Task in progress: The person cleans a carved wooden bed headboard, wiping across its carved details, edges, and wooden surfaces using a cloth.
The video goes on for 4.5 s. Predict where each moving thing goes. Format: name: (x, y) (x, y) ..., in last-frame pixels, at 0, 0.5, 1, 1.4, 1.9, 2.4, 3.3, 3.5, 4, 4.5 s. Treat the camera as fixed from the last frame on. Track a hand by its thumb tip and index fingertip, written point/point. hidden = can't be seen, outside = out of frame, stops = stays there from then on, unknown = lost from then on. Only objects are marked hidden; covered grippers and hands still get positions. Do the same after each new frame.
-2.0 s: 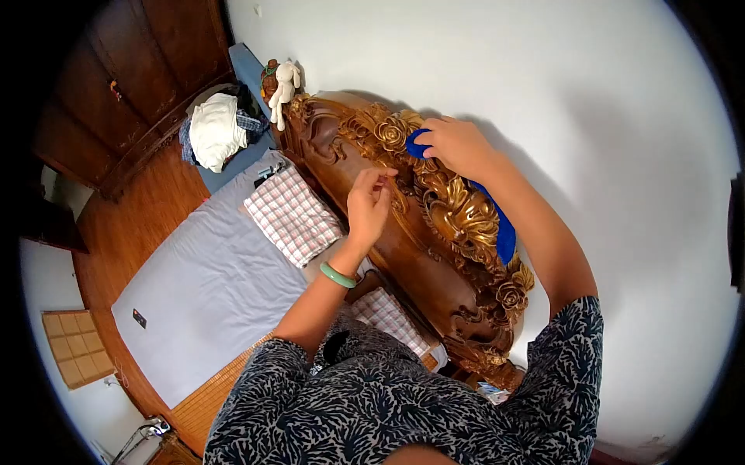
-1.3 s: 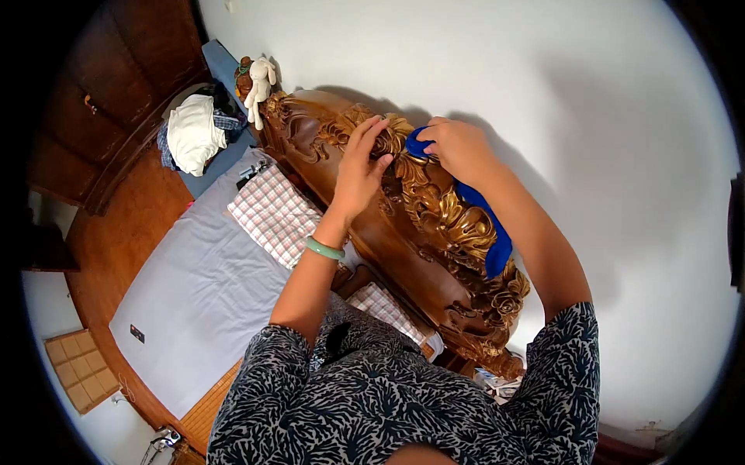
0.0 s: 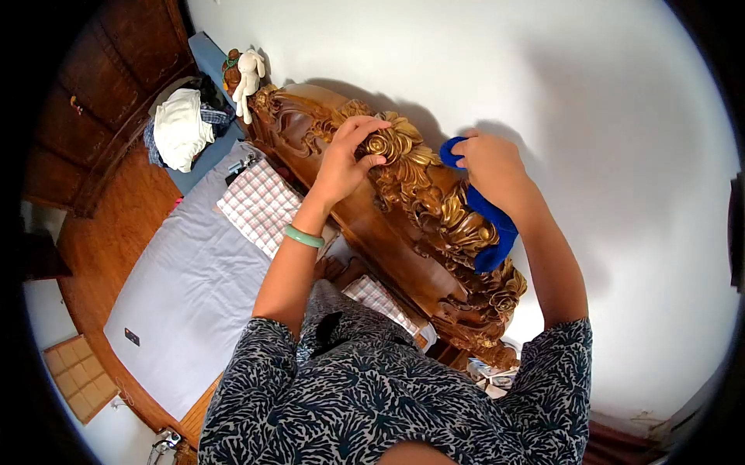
blue cleaning cloth: (480, 202) (416, 140) (403, 151) (473, 204) (477, 204) (416, 170) (366, 175) (368, 179) (311, 207) (356, 172)
left hand: (384, 161)/(388, 126) (384, 163)/(389, 124) (385, 160)/(390, 123) (374, 159)/(390, 125) (356, 153)/(388, 122) (371, 195)/(365, 159) (373, 181)/(351, 167) (374, 179)/(371, 166) (358, 186)/(362, 172) (367, 182)/(372, 171)
right hand: (466, 163)/(459, 161) (429, 157)/(414, 152) (427, 153)/(416, 154) (434, 160)/(421, 159) (443, 171)/(422, 168) (432, 185)/(419, 167) (453, 193)/(462, 179) (451, 193)/(459, 184) (451, 193)/(458, 188) (451, 195)/(457, 192)

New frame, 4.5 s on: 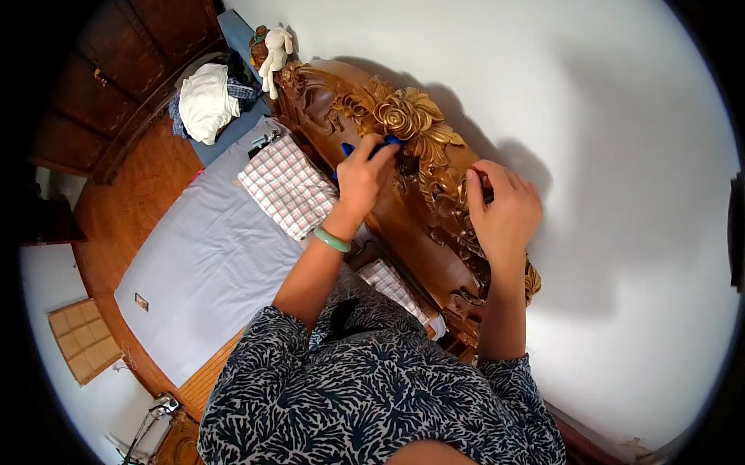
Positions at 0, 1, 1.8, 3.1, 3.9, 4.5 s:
blue cleaning cloth: (380, 146) (348, 176) (346, 173) (421, 119) (420, 178) (354, 136)
left hand: (390, 158)/(396, 147) (417, 147)/(422, 133) (408, 149)/(414, 136) (417, 127)/(422, 115) (433, 165)/(436, 147) (416, 170)/(433, 159)
right hand: (474, 175)/(481, 172) (440, 157)/(443, 127) (465, 156)/(471, 115) (473, 140)/(486, 116) (496, 218)/(508, 202) (475, 184)/(474, 182)

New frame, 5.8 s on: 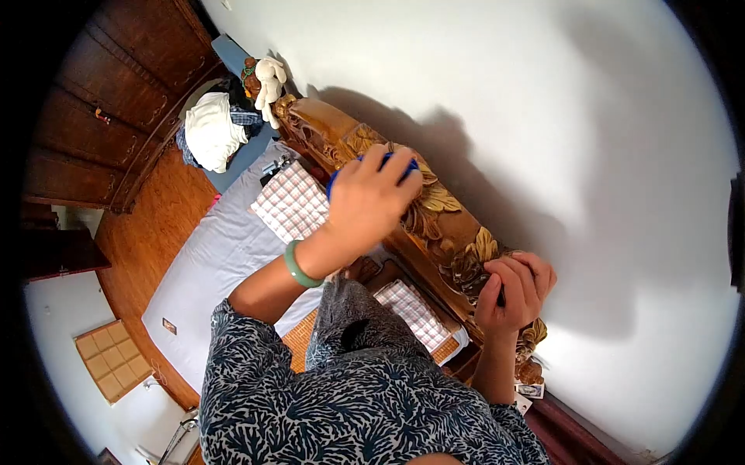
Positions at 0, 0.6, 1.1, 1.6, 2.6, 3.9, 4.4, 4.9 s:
blue cleaning cloth: (385, 163) (370, 190) (368, 161) (374, 158) (417, 213) (469, 303) (477, 323) (475, 230)
left hand: (401, 191)/(413, 173) (372, 173)/(383, 160) (374, 180)/(384, 173) (372, 177)/(385, 171) (471, 261)/(485, 255) (478, 253)/(493, 232) (453, 323)/(471, 293) (447, 213)/(439, 173)
right hand: (494, 270)/(489, 267) (500, 326)/(497, 319) (503, 345)/(495, 338) (499, 326)/(491, 321) (513, 345)/(539, 312) (510, 321)/(525, 305) (439, 329)/(496, 317) (466, 232)/(475, 214)

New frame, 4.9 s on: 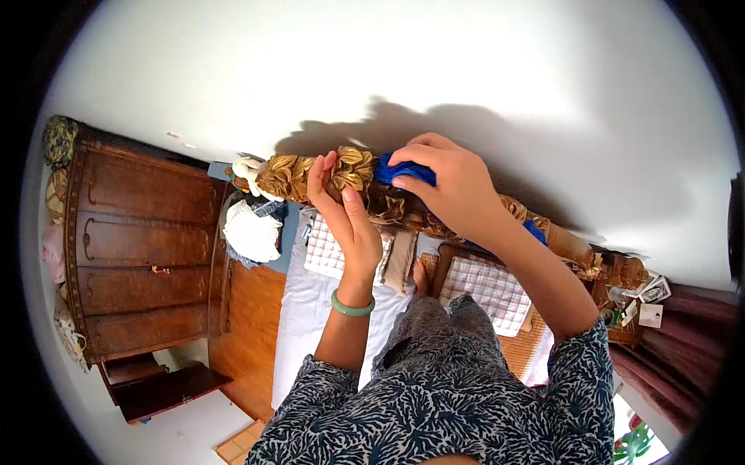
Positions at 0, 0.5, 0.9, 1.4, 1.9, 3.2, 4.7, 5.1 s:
blue cleaning cloth: (410, 173) (424, 195) (443, 199) (479, 212) (485, 206) (424, 159) (465, 220) (466, 198)
left hand: (353, 185)/(329, 155) (363, 183)/(314, 157) (368, 183)/(326, 154) (379, 180)/(340, 151) (383, 182)/(354, 141) (392, 171)/(370, 126) (375, 162)/(372, 119) (371, 163)/(369, 121)
right hand: (399, 184)/(396, 159) (378, 155)/(388, 143) (385, 150)/(386, 138) (426, 166)/(421, 153) (444, 146)/(428, 142) (431, 162)/(419, 151) (433, 168)/(430, 159) (437, 150)/(429, 142)

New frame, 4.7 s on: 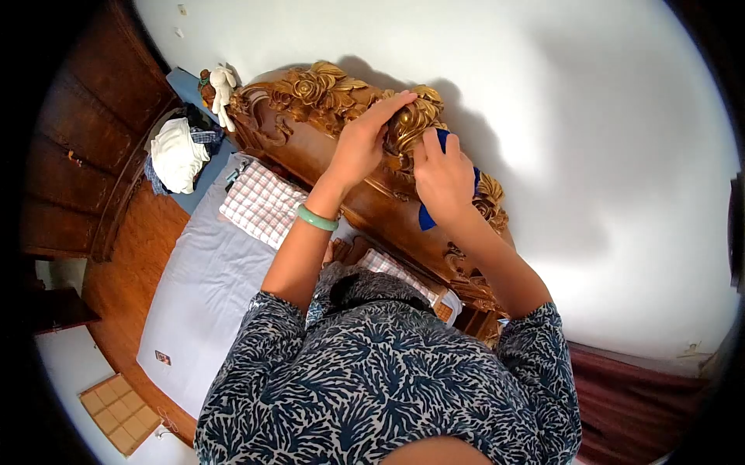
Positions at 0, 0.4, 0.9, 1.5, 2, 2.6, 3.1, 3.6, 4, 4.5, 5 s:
blue cleaning cloth: (431, 212) (437, 195) (433, 187) (438, 194) (419, 168) (439, 172) (443, 168) (460, 165) (440, 177) (435, 183) (415, 200)
left hand: (381, 129)/(411, 94) (372, 128)/(399, 94) (373, 126)/(396, 91) (374, 124)/(392, 94) (377, 129)/(392, 94) (390, 135)/(400, 97) (392, 135)/(400, 96) unknown
right hand: (424, 159)/(426, 151) (434, 146)/(431, 137) (441, 147)/(424, 140) (432, 159)/(428, 152) (433, 127)/(410, 109) (443, 128)/(425, 111) (453, 112)/(432, 99) (476, 109)/(456, 93) (457, 139)/(439, 113) (452, 151)/(439, 125) (416, 199)/(411, 176)

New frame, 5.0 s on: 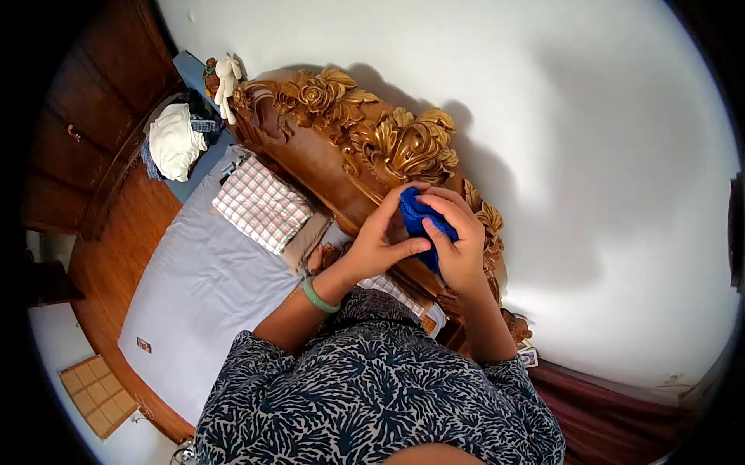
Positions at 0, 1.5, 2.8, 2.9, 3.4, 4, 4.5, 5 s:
blue cleaning cloth: (421, 221) (414, 152) (418, 246) (440, 237) (431, 178) (446, 188) (457, 195) (446, 180)
left hand: (428, 243)/(426, 189) (417, 154)/(420, 135) (415, 224)/(421, 207) (427, 217)/(431, 193) (400, 172)/(432, 143) (409, 182)/(435, 146) (406, 176)/(432, 149) (408, 202)/(429, 172)
right hand: (423, 220)/(420, 197) (464, 103)/(443, 94) (385, 279)/(432, 229) (413, 260)/(460, 221) (431, 202)/(438, 174) (461, 197)/(442, 183) (471, 200)/(453, 186) (455, 188)/(442, 174)

